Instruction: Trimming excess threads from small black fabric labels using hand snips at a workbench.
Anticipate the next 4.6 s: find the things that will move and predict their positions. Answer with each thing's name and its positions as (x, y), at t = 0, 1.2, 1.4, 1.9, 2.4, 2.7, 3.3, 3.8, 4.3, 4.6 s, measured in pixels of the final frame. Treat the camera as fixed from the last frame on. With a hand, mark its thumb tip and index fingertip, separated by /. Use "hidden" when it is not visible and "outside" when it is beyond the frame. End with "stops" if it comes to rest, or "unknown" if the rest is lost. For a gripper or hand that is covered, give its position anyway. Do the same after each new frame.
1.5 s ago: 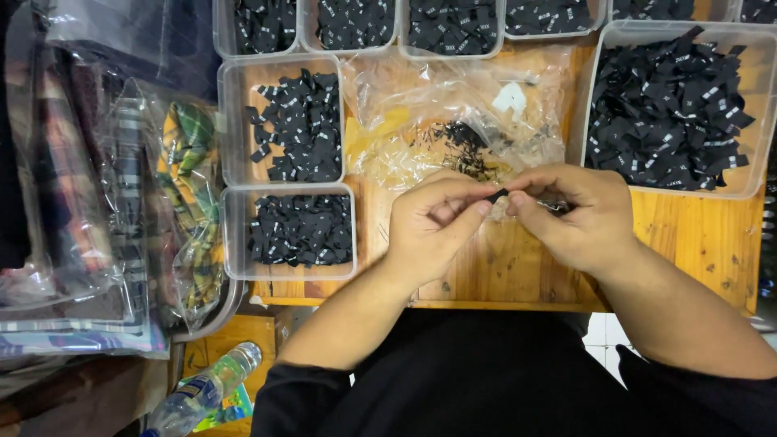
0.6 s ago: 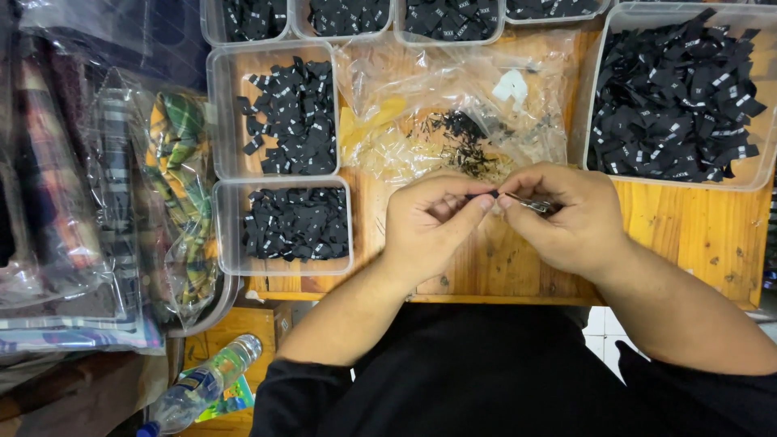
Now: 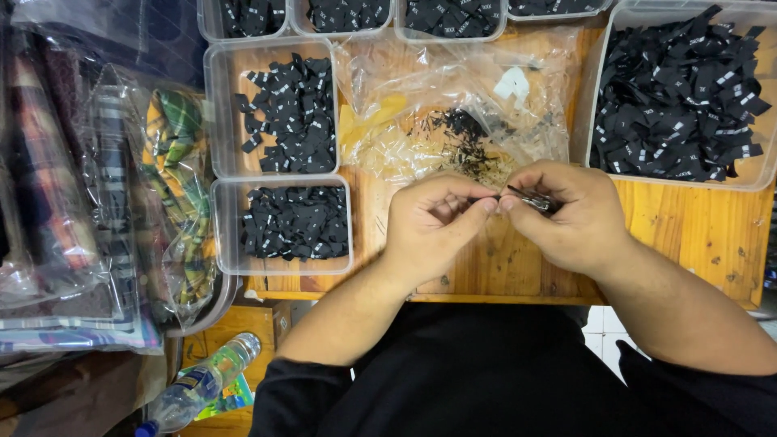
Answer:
black thread snips: (534, 200) (489, 200) (489, 201) (490, 203) (489, 202) (490, 200) (491, 200) (490, 195) (489, 195) (489, 187)
small black fabric label: (495, 197) (462, 190) (462, 190) (463, 191) (463, 191) (463, 190) (464, 190) (466, 186) (466, 184) (460, 176)
left hand: (495, 202)/(495, 188) (458, 192)/(459, 185) (459, 191)/(459, 184) (460, 190)/(461, 185) (464, 193)/(465, 188) (464, 194)/(464, 187) (465, 194)/(464, 184) (462, 190)/(462, 178) (464, 188)/(463, 177) (455, 179)/(456, 168)
right hand: (506, 195)/(507, 194) (500, 206)/(488, 209) (499, 207)/(489, 215) (497, 210)/(489, 215) (495, 208)/(489, 217) (497, 203)/(492, 212) (496, 205)/(493, 214) (501, 198)/(497, 214) (498, 198)/(494, 215) (495, 194)/(495, 212)

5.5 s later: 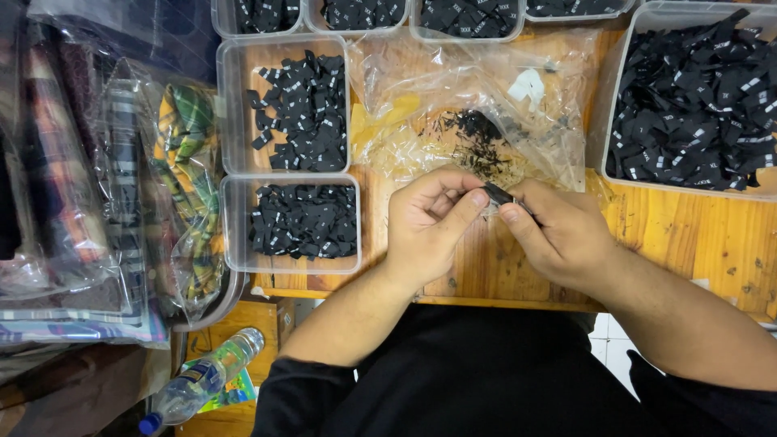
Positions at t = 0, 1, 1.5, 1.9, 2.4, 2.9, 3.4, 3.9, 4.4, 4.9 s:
black thread snips: (500, 195) (501, 198) (498, 191) (491, 180) (502, 178) (501, 195) stops
right hand: (513, 201)/(509, 215) (510, 203)/(507, 212) (506, 197)/(509, 208) (503, 187)/(504, 208) (516, 178)/(511, 217) (511, 200)/(508, 208) stops

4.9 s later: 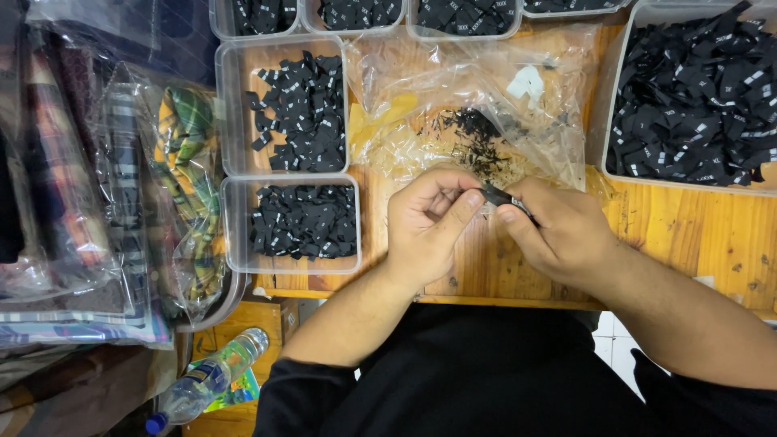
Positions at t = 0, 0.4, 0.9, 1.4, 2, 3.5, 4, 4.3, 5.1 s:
black thread snips: (499, 197) (499, 197) (500, 198) (500, 199) (533, 201) (544, 192) (545, 193) (547, 196) (498, 195)
small black fabric label: (480, 191) (480, 190) (479, 190) (480, 191) (489, 192) (497, 197) (498, 196) (486, 188) (475, 187)
left hand: (478, 192)/(479, 183) (480, 194)/(478, 185) (479, 194)/(477, 186) (479, 195)/(477, 187) (492, 200)/(483, 180) (498, 205)/(493, 158) (499, 206)/(501, 181) (482, 193)/(484, 180) (472, 190)/(473, 178)
right hand: (510, 201)/(508, 207) (508, 205)/(509, 210) (505, 204)/(508, 207) (507, 206)/(509, 208) (516, 201)/(514, 188) (514, 191)/(513, 187) (516, 186)/(513, 180) (514, 188)/(512, 180) (506, 203)/(502, 204)

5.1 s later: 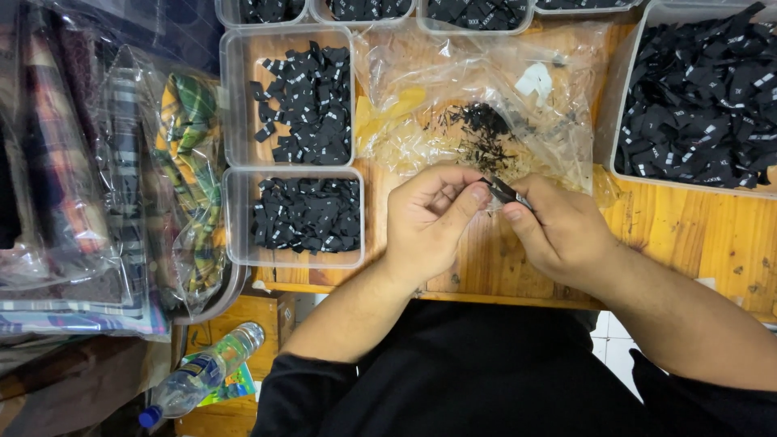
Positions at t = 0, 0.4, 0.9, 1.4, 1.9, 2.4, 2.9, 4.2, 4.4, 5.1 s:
black thread snips: (505, 192) (504, 193) (503, 193) (502, 193) (504, 195) (504, 196) (504, 194) (505, 196) (505, 194) (539, 201)
left hand: (481, 185)/(482, 173) (483, 187)/(481, 176) (484, 186)/(482, 177) (480, 186)/(482, 177) (482, 188)/(483, 181) (485, 188)/(484, 181) (487, 188)/(486, 184) (492, 190)/(492, 188) (488, 189)/(491, 184) (469, 179)/(480, 159)

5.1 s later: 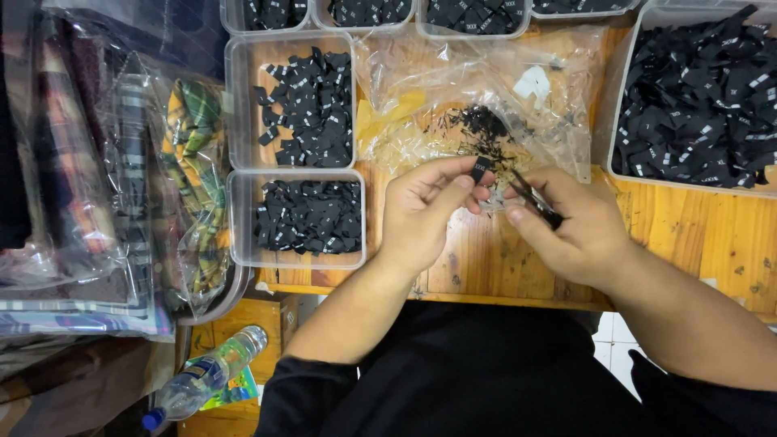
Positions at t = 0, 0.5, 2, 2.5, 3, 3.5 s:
black thread snips: (537, 202) (551, 197) (727, 51) (693, 142) (713, 128) (634, 180)
small black fabric label: (481, 169) (507, 190) hidden hidden hidden hidden
left hand: (468, 181)/(478, 161) (496, 199)/(500, 170) (487, 199)/(493, 199) (510, 199)/(511, 171) (505, 200)/(509, 176) (497, 206)/(502, 180)
right hand: (517, 202)/(509, 191) (519, 194)/(520, 184) (689, 38)/(676, 35) (663, 163)/(661, 131) (672, 145)/(670, 145) (557, 182)/(559, 183)

